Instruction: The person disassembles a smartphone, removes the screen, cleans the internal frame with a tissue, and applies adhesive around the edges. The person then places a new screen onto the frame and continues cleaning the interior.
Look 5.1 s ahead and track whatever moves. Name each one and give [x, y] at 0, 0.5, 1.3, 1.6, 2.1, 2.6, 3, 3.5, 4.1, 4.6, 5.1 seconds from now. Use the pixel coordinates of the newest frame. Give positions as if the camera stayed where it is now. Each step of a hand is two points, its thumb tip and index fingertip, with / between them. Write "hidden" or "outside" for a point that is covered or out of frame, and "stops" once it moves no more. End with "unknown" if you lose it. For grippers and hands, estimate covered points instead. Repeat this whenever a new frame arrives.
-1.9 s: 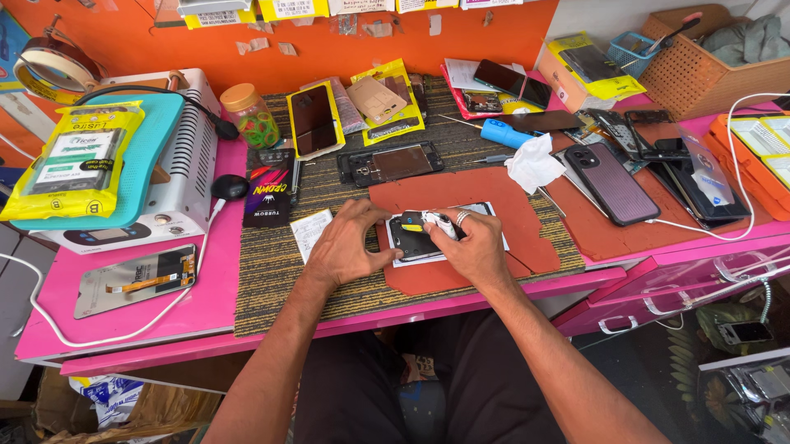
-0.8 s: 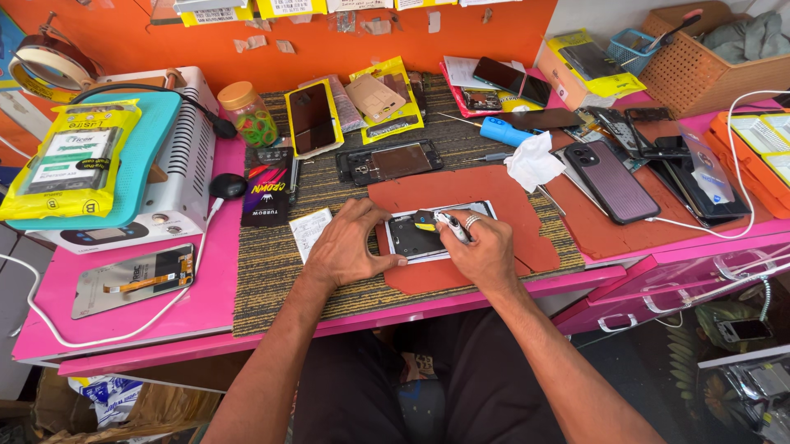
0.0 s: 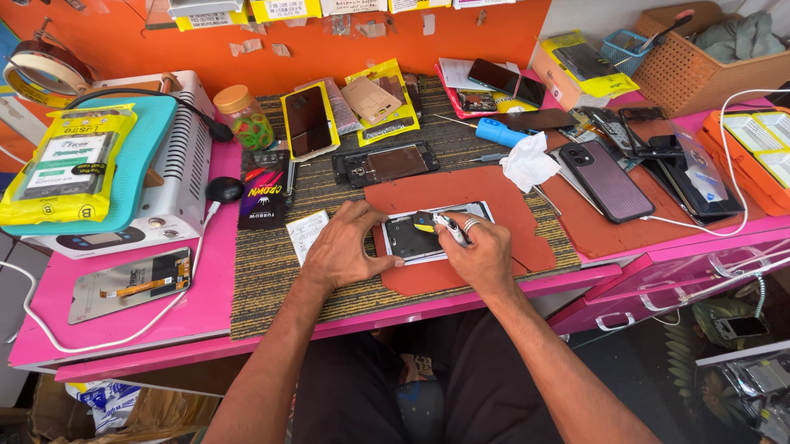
glue tube with yellow label: [438, 223] [451, 221] [498, 211] [503, 211] [524, 197] [450, 225] [431, 231] stops
left hand: [401, 270]/[380, 220] [400, 269]/[381, 220] [401, 269]/[381, 218] [402, 269]/[381, 218] [401, 272]/[380, 221] [381, 236]/[379, 214] [367, 242]/[380, 217] [366, 246]/[380, 217] [364, 246]/[380, 217] [378, 251]/[381, 215] [392, 273]/[387, 213]
right hand: [442, 226]/[443, 216] [455, 223]/[459, 214] [502, 213]/[510, 205] [505, 214]/[514, 205] [527, 201]/[535, 196] [457, 223]/[456, 218] [433, 228]/[436, 216] [432, 229]/[436, 219] [432, 230]/[436, 221] [431, 231]/[435, 224] [434, 232]/[438, 227]

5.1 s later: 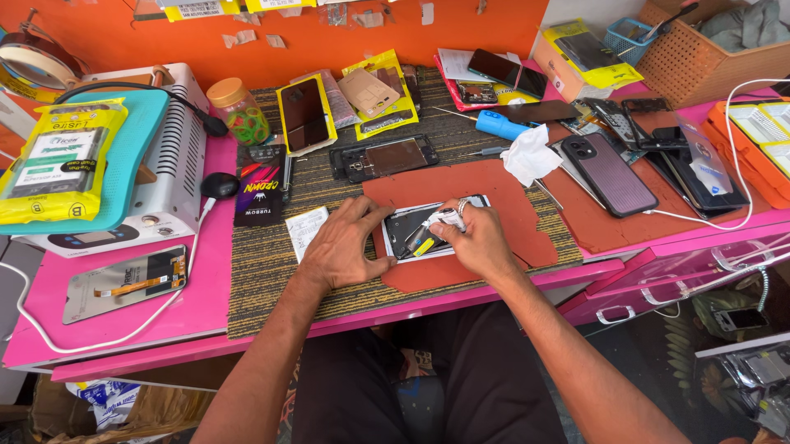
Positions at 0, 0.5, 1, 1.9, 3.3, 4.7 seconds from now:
glue tube with yellow label: [434, 228] [454, 207] [479, 166] [474, 179] [431, 188] [435, 178]
black and silver phone frame: [434, 228] [433, 227] [425, 187] [431, 204] [440, 204] [440, 203]
white paper card with blue stripe: [439, 253] [440, 247] [439, 202] [417, 232] stops
left hand: [391, 268]/[386, 207] [400, 265]/[385, 207] [402, 225]/[376, 178] [386, 205]/[374, 196] [409, 248]/[380, 175] [404, 238]/[384, 184]
right hand: [434, 226]/[437, 221] [456, 203]/[456, 199] [482, 167]/[490, 161] [477, 177]/[480, 169] [434, 189]/[445, 180] [437, 178]/[449, 176]

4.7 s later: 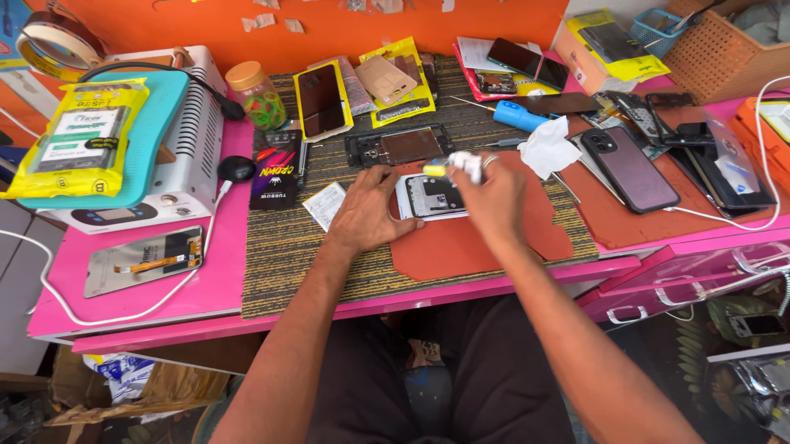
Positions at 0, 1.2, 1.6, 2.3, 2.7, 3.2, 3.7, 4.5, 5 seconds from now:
glue tube with yellow label: [452, 166] [436, 185] [440, 188] [447, 197] [449, 200] [453, 201] [453, 176] [434, 186] [436, 185]
left hand: [418, 227]/[399, 172] [418, 230]/[395, 176] [419, 229]/[395, 175] [419, 229]/[395, 175] [419, 228]/[396, 174] [419, 229]/[396, 175] [417, 231]/[397, 172] [418, 236]/[412, 197] [418, 236]/[411, 198]
right hand: [454, 167]/[466, 166] [437, 185]/[452, 178] [442, 188]/[451, 184] [450, 195]/[453, 197] [452, 198]/[454, 198] [458, 199]/[458, 199] [456, 179]/[467, 174] [437, 189]/[446, 189] [439, 189]/[449, 188]

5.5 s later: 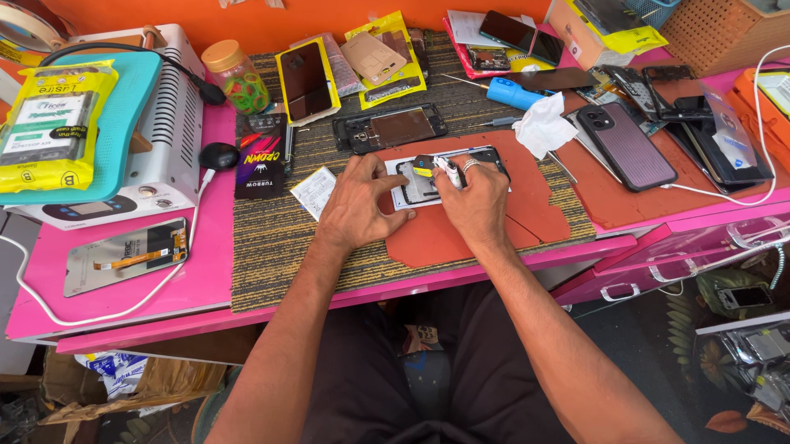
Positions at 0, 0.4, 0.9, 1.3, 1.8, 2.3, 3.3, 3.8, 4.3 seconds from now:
glue tube with yellow label: [436, 166] [442, 165] [449, 163] [458, 161] [482, 151] [535, 147] [482, 156] [468, 164] [473, 164]
left hand: [411, 221]/[401, 182] [412, 221]/[402, 182] [412, 221]/[402, 182] [412, 221]/[402, 181] [411, 218]/[402, 180] [414, 209]/[403, 168] [435, 205]/[418, 163] [419, 212]/[391, 130] [419, 213]/[390, 131]
right hand: [439, 170]/[449, 167] [443, 168]/[456, 164] [451, 167]/[466, 162] [460, 164]/[474, 164] [482, 155]/[492, 152] [536, 149]/[545, 144] [483, 160]/[491, 156] [469, 167]/[481, 163] [474, 166]/[488, 163]

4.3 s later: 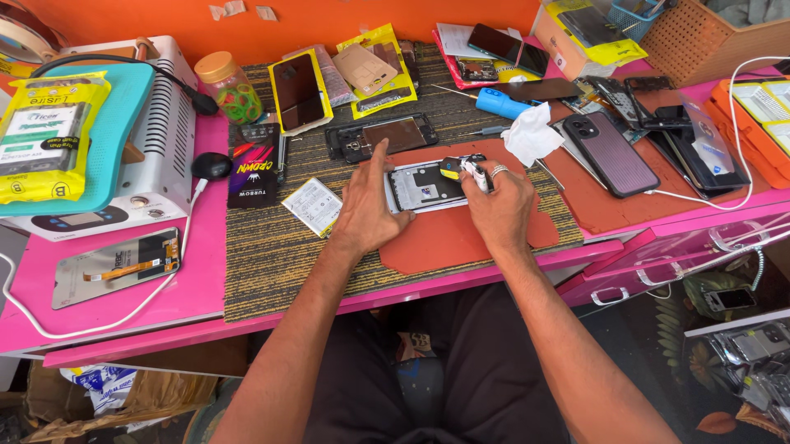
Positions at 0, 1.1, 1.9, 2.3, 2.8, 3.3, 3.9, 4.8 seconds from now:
glue tube with yellow label: [463, 170] [492, 162] [502, 163] [526, 151] [489, 155] [460, 168] [470, 166] [506, 158]
left hand: [411, 219]/[382, 139] [413, 219]/[402, 159] [408, 216]/[386, 141] [407, 215]/[386, 142] [409, 216]/[386, 142] [407, 216]/[384, 142] [407, 217]/[387, 143] [406, 219]/[402, 183]
right hand: [464, 173]/[477, 170] [492, 165]/[499, 160] [501, 162]/[511, 160] [521, 153]/[532, 147] [493, 156]/[503, 149] [462, 169]/[471, 162] [472, 167]/[484, 166] [507, 157]/[519, 145]

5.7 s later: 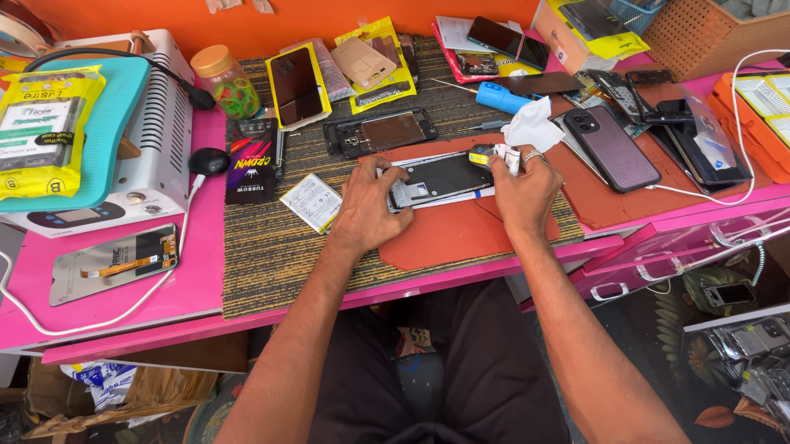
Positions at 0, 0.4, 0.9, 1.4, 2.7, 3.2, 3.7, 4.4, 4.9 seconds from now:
glue tube with yellow label: [494, 155] [500, 155] [538, 153] [539, 161] [592, 130] [562, 145] [554, 147] [563, 146] [502, 180]
small black glue cap: hidden hidden hidden hidden hidden [364, 190] [364, 190] [367, 186] [368, 142]
left hand: [406, 215]/[402, 179] [404, 214]/[401, 178] [404, 213]/[389, 155] [406, 213]/[392, 146] [401, 168]/[383, 131] [471, 191]/[463, 184] [340, 143]/[338, 156] [371, 193]/[364, 187] [373, 149]/[377, 137]
right hand: [497, 158]/[505, 152] [504, 155]/[512, 153] [537, 151]/[556, 145] [553, 144]/[571, 131] [587, 146]/[597, 140] [569, 151]/[577, 146] [563, 153]/[570, 147] [566, 156]/[580, 146] [515, 184]/[524, 168]

